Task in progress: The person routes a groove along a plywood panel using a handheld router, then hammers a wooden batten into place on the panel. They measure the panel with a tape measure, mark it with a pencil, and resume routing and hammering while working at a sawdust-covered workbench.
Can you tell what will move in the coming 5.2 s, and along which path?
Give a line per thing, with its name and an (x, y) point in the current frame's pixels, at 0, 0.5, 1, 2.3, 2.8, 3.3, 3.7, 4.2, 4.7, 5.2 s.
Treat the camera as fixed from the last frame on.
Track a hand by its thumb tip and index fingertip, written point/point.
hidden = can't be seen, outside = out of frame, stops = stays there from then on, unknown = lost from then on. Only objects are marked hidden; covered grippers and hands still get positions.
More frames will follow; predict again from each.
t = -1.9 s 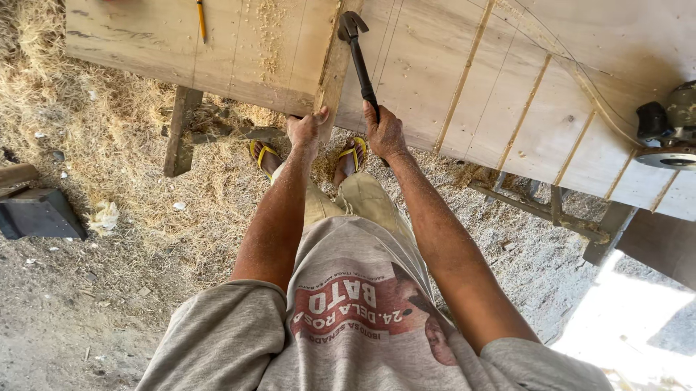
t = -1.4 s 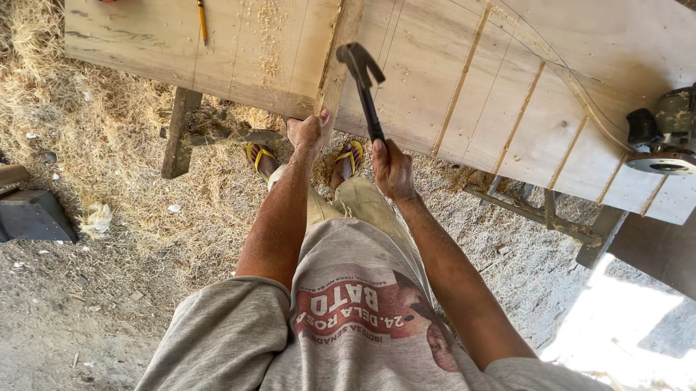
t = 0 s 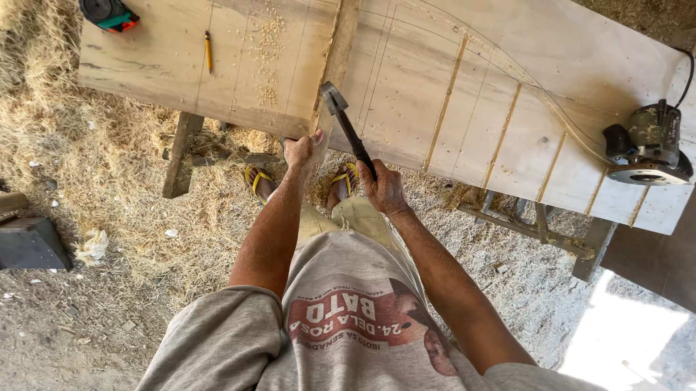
black claw hammer: (350, 130) (271, 67) (245, 56) stops
handheld electric router: (649, 146) (649, 146) (649, 146) (649, 146) (649, 146) (617, 148) (609, 148) (560, 107) (454, 58) outside
left hand: (321, 131)/(303, 137) (262, 137)/(255, 142) (264, 109)/(262, 114) (546, 204)/(533, 204) (581, 159)/(555, 169) (585, 132)/(560, 147) (576, 142)/(568, 150) (528, 121)/(509, 121) (427, 96)/(411, 89) (392, 41)/(372, 37)
right hand: (360, 165)/(366, 172) (281, 108)/(294, 105) (260, 91)/(265, 90) (547, 209)/(542, 208) (620, 181)/(622, 183) (641, 153)/(639, 164) (621, 157)/(617, 170) (573, 104)/(572, 96) (463, 16)/(463, 7) outside

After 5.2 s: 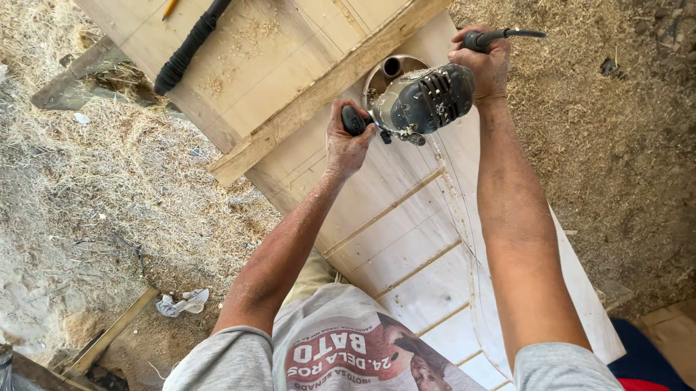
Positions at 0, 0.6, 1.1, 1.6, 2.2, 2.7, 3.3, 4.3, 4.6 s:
handheld electric router: (421, 100) (424, 92) (423, 93) (420, 87) (419, 79) (418, 80) (420, 90) (410, 98) (405, 98)
left hand: (376, 128)/(359, 111) (381, 123)/(365, 112) (378, 119)/(365, 111) (374, 116)/(362, 110) (370, 113)/(360, 107) (371, 111)/(361, 106) (374, 115)/(363, 110) (361, 121)/(349, 114) (359, 122)/(346, 112)
right hand: (456, 55)/(456, 42) (455, 43)/(454, 32) (449, 44)/(456, 31) (449, 38)/(454, 29) (447, 33)/(453, 31) (448, 31)/(455, 29) (446, 37)/(456, 38) (438, 48)/(449, 45) (434, 51)/(445, 48)

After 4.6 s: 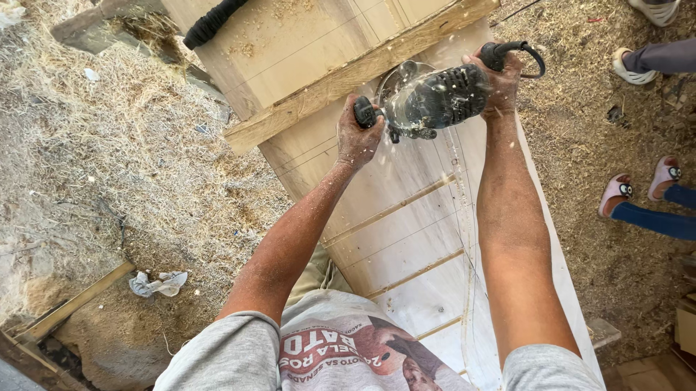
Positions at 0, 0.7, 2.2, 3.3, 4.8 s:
handheld electric router: (431, 100) (409, 113) (307, 159) (276, 171) (376, 224)
left hand: (381, 117)/(370, 104) (361, 126)/(349, 111) (278, 168)/(267, 161) (251, 177)/(240, 171) (335, 214)/(318, 203)
right hand: (466, 59)/(477, 58) (444, 68)/(455, 67) (350, 107)/(357, 103) (313, 122)/(319, 115) (422, 207)/(425, 212)

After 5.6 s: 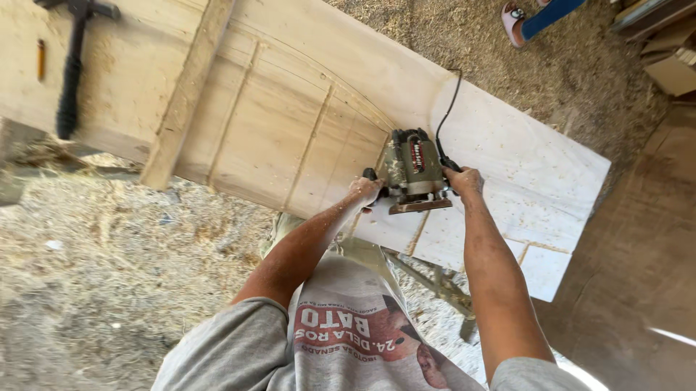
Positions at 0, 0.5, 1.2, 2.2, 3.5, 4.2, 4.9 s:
black claw hammer: (75, 60) (75, 60) (75, 60) (205, 7) (246, 39) (254, 57) (246, 37)
left hand: (386, 175)/(376, 188) (309, 144)/(294, 146) (147, 139)/(108, 129) (168, 57)/(175, 62) (250, 40)/(239, 7) (241, 43)/(239, 9) (249, 55)/(223, 16)
right hand: (442, 164)/(454, 171) (365, 127)/(377, 126) (163, 128)/(164, 122) outside outside unknown

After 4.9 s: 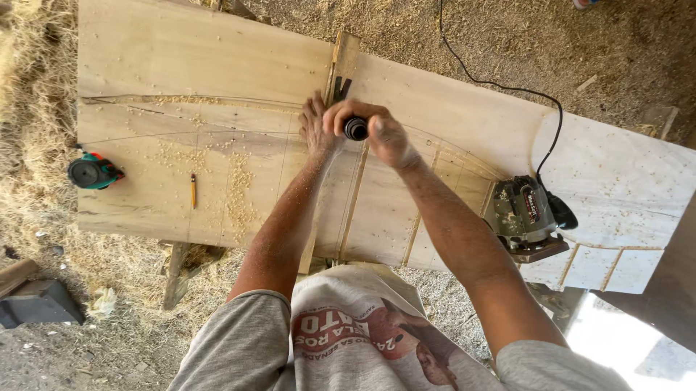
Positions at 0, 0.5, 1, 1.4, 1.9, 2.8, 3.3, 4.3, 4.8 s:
black claw hammer: (349, 114) (343, 103) (353, 115) (368, 164) (328, 204) (325, 173) (334, 177) (208, 227) (226, 212)
wooden batten: (324, 163) (322, 167) (315, 168) (218, 274) (183, 354) outside outside outside outside
left hand: (346, 123)/(319, 92) (336, 156)/(312, 130) (326, 156)/(307, 131) (278, 179)/(267, 154) (240, 227)/(228, 210) (199, 296)/(192, 288) (200, 296)/(214, 289) (214, 295)/(230, 291) (142, 315)/(142, 313)
right hand: (371, 108)/(342, 130) (350, 103)/(347, 125) (341, 141)/(338, 142) (376, 224)/(377, 227) (338, 285)/(342, 279) (332, 242)/(321, 227) (306, 234)/(315, 236) (209, 301)/(229, 281) (215, 297)/(239, 279)

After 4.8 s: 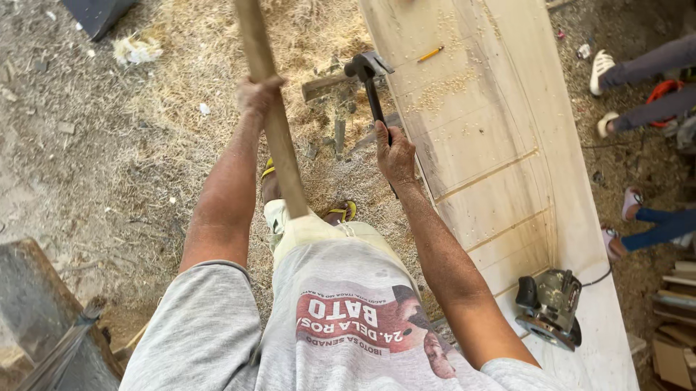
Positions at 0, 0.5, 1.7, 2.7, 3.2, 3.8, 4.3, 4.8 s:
black claw hammer: (375, 106) (369, 112) (334, 108) (368, 108) (487, 204) (498, 263) (492, 265) (492, 265)
wooden batten: (270, 103) (236, 107) (225, 115) (237, 96) (411, 97) (485, 219) (502, 212) (502, 212)
left hand: (284, 79)/(265, 81) (237, 95)/(240, 95) (221, 102)/(234, 103) (235, 86)/(230, 89) (419, 96)/(411, 81) (490, 223)/(473, 207) (441, 91)/(433, 80) (390, 28)/outside
right hand: (378, 124)/(382, 139) (370, 127)/(373, 145) (343, 131)/(347, 144) (369, 132)/(373, 142) (465, 214)/(471, 223) (473, 255)/(487, 264) (443, 128)/(453, 125) (411, 69)/(424, 60)

